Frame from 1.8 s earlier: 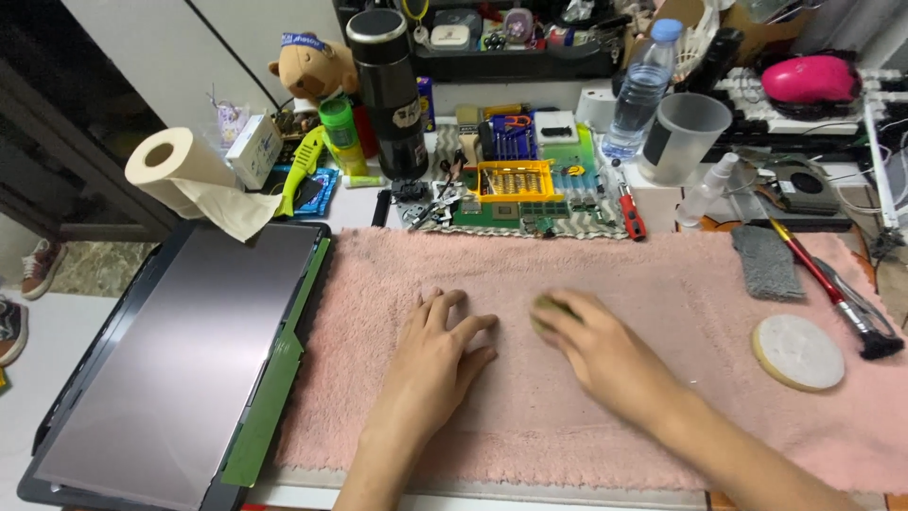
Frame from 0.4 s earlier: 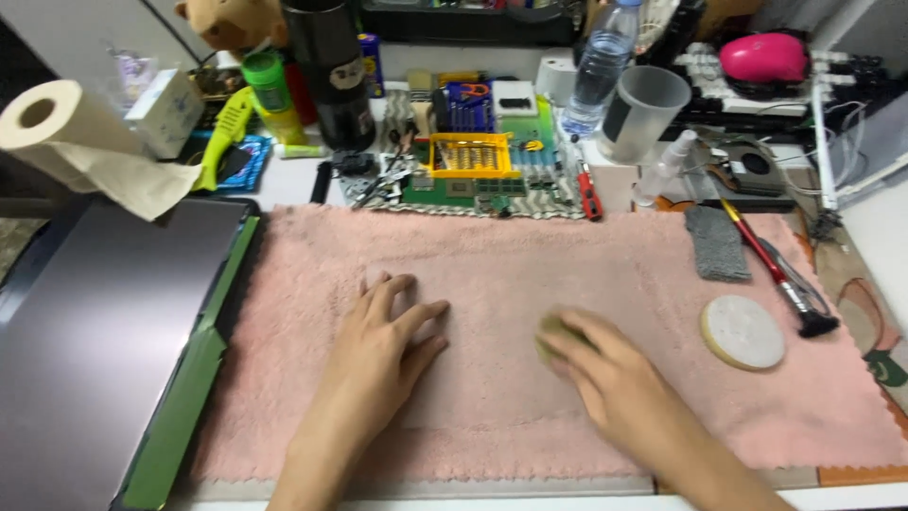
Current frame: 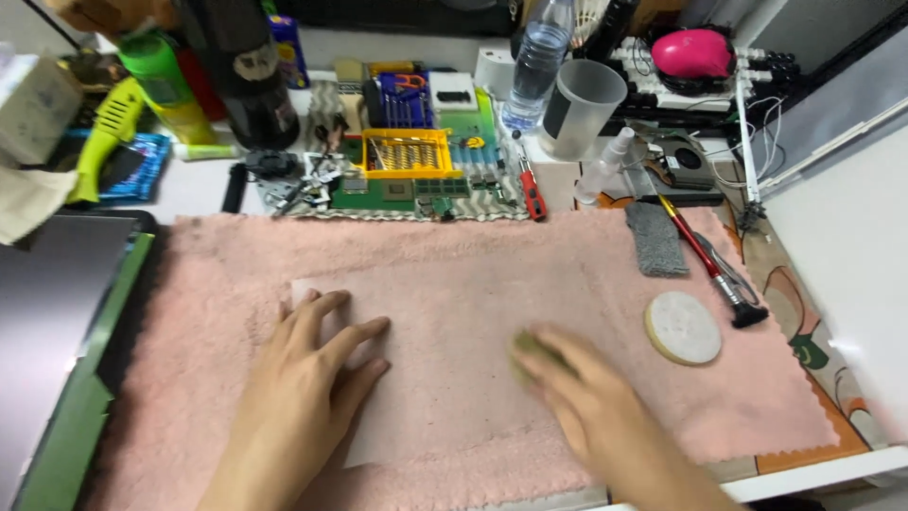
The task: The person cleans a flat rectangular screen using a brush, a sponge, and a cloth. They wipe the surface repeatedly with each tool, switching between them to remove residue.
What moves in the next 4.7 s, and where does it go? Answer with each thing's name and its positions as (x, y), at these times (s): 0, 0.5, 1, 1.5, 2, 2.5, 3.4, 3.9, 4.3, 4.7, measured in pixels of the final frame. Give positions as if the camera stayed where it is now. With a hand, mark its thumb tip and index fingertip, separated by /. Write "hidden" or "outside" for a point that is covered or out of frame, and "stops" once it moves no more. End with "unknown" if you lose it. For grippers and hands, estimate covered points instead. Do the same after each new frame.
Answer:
round olive-green sponge pad: (539, 355) (536, 264) (573, 323) (559, 270) (451, 304) (319, 319) (367, 456) (367, 349) (392, 342) (405, 398)
left hand: (383, 365)/(382, 325) (384, 362)/(381, 324) (386, 365)/(383, 326) (355, 337)/(360, 323) (340, 359)/(317, 314) (343, 372)/(272, 261) (307, 328)/(322, 304) (302, 336)/(316, 305) (301, 338)/(324, 316) (329, 345)/(348, 317)
right hand: (546, 388)/(515, 348) (533, 281)/(516, 258) (570, 347)/(555, 317) (544, 283)/(540, 258) (434, 326)/(423, 281) (296, 347)/(284, 315) (348, 497)/(327, 463) (355, 381)/(328, 356) (371, 373)/(351, 337) (390, 430)/(367, 405)

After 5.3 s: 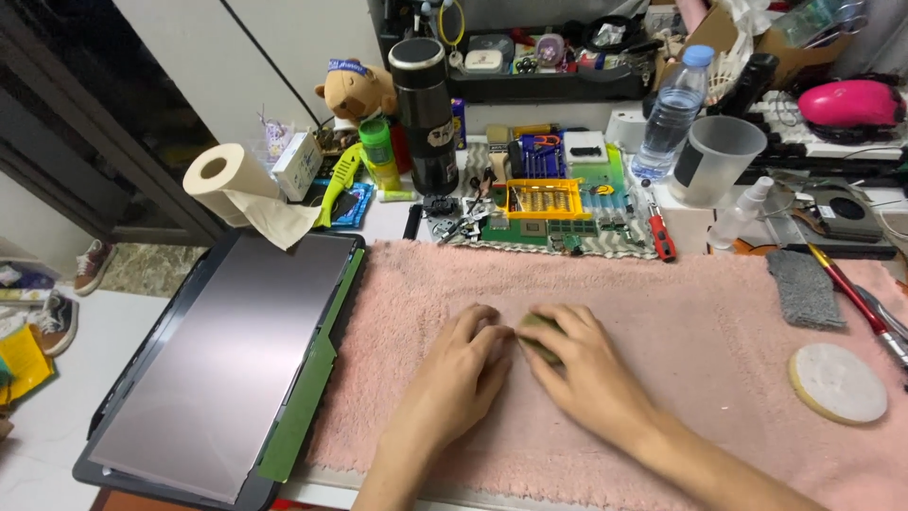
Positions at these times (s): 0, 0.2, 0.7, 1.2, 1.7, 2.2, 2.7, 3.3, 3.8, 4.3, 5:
round olive-green sponge pad: (541, 336) (568, 428) (560, 323) (597, 356) (623, 435) (624, 351) (641, 302) (685, 334) (721, 446) (671, 388) (511, 309)
left hand: (506, 355)/(510, 334) (505, 357)/(509, 333) (526, 370)/(524, 343) (544, 374)/(540, 345) (555, 396)/(549, 361) (582, 417)/(578, 382) (578, 416)/(579, 382) (574, 415)/(575, 383) (572, 416)/(573, 382) (481, 346)/(482, 337) (445, 340)/(437, 320)
right hand: (522, 350)/(514, 327) (553, 450)/(543, 429) (544, 339)/(533, 316) (580, 366)/(566, 337) (613, 468)/(588, 440) (606, 368)/(593, 342) (620, 319)/(612, 292) (664, 344)/(656, 311) (696, 467)/(680, 431) (712, 356)/(655, 340) (493, 320)/(516, 308)

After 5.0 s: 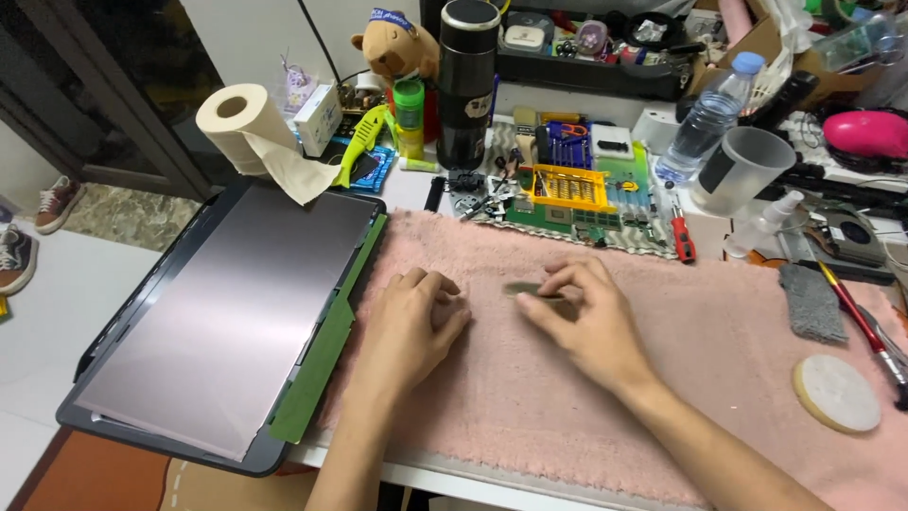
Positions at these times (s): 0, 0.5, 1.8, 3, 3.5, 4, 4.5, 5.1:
round olive-green sponge pad: (539, 297) (487, 295) (488, 304) (491, 431) (523, 337) (518, 292) (521, 337) (557, 348)
left hand: (464, 321)/(457, 300) (462, 331)/(459, 271) (474, 347)/(477, 267) (474, 318)/(489, 283) (472, 330)/(487, 287) (482, 334)/(493, 297) (486, 334)/(491, 300) (486, 332)/(510, 316)
right hand: (519, 306)/(543, 296) (472, 312)/(468, 294) (479, 324)/(461, 296) (483, 476)/(460, 436) (508, 344)/(501, 296) (496, 309)/(489, 278) (505, 351)/(489, 321) (540, 361)/(528, 324)

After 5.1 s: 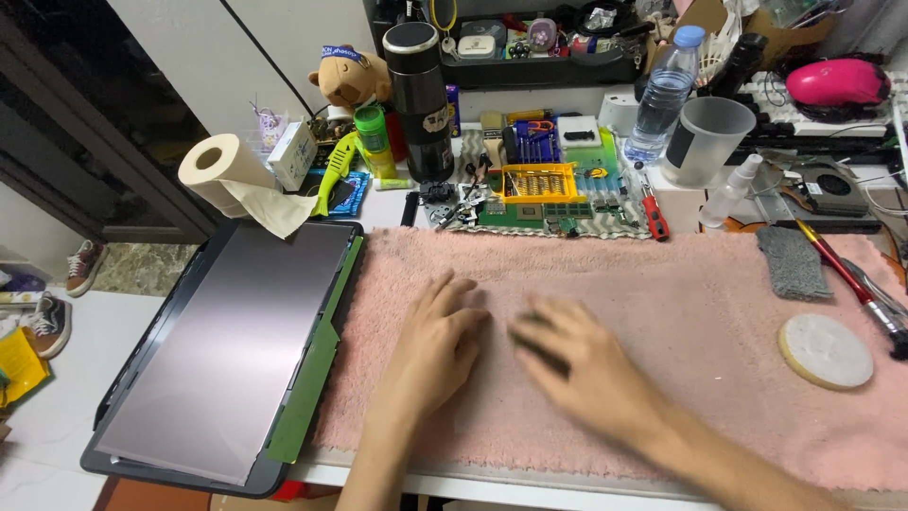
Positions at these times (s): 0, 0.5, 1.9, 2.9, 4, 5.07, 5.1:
round olive-green sponge pad: (536, 341) (534, 342) (583, 291) (597, 313) (674, 424) (696, 371) (673, 370)
left hand: (467, 335)/(489, 316) (492, 330)/(499, 310) (551, 354)/(552, 332) (594, 387)/(590, 358) (595, 393)/(594, 365) (482, 327)/(490, 319) (466, 324)/(474, 316)
right hand: (520, 356)/(506, 321) (521, 360)/(504, 330) (564, 306)/(555, 273) (587, 330)/(570, 312) (662, 458)/(643, 427) (691, 402)/(679, 356) (672, 400)/(659, 355)

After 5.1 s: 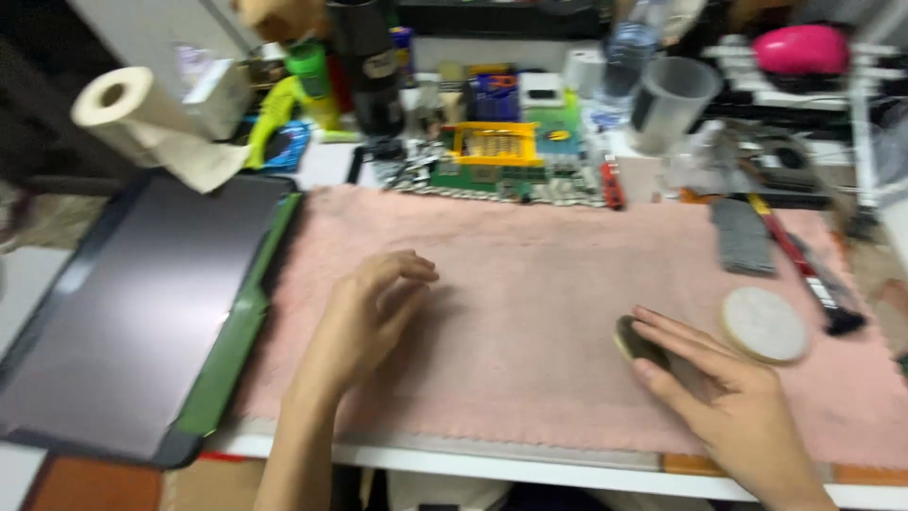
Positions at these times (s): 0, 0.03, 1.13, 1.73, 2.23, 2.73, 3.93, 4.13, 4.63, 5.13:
round olive-green sponge pad: (643, 345) (621, 343) (668, 381) (467, 342) (598, 335) (512, 320) (653, 293) (506, 269) (602, 275) (683, 256)
left hand: (428, 295)/(438, 287) (412, 291)/(421, 283) (403, 312)/(414, 278) (400, 406)/(411, 284) (413, 385)/(402, 265) (407, 386)/(390, 262) (416, 360)/(382, 240) (417, 362)/(378, 242) (417, 363)/(375, 247) (404, 307)/(387, 265)
right hand: (634, 376)/(627, 329) (616, 374)/(607, 328) (655, 404)/(637, 369) (449, 359)/(439, 341) (577, 350)/(565, 319) (488, 333)/(477, 319) (627, 302)/(620, 277) (482, 290)/(474, 252) (583, 298)/(565, 270) (657, 258)/(660, 234)

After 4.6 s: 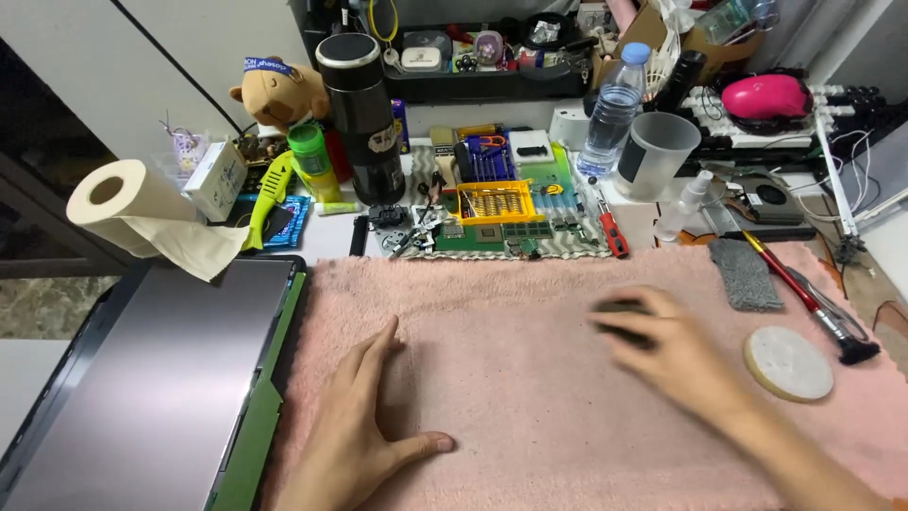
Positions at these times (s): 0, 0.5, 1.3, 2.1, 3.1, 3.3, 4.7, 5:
round olive-green sponge pad: (624, 321) (701, 294) stops
translucent rectangular screen sheet: (550, 383) (550, 383) (603, 359) (601, 386) (520, 368) hidden (552, 382) (546, 387)
folded gray cloth: (746, 274) (746, 274) (746, 274) (746, 274) (746, 274) (746, 274) (458, 343) (415, 330)
left hand: (454, 444)/(394, 320) (439, 386)/(408, 337) (419, 386)/(424, 335) (405, 389)/(415, 348) (342, 397)/(351, 358) unknown
right hand: (611, 348)/(588, 321) (680, 301)/(677, 275) (768, 258)/(757, 259) (838, 301)/(698, 312) (801, 264)/(798, 253) (759, 278)/(767, 269) (438, 323)/(436, 323) (419, 341)/(423, 335)

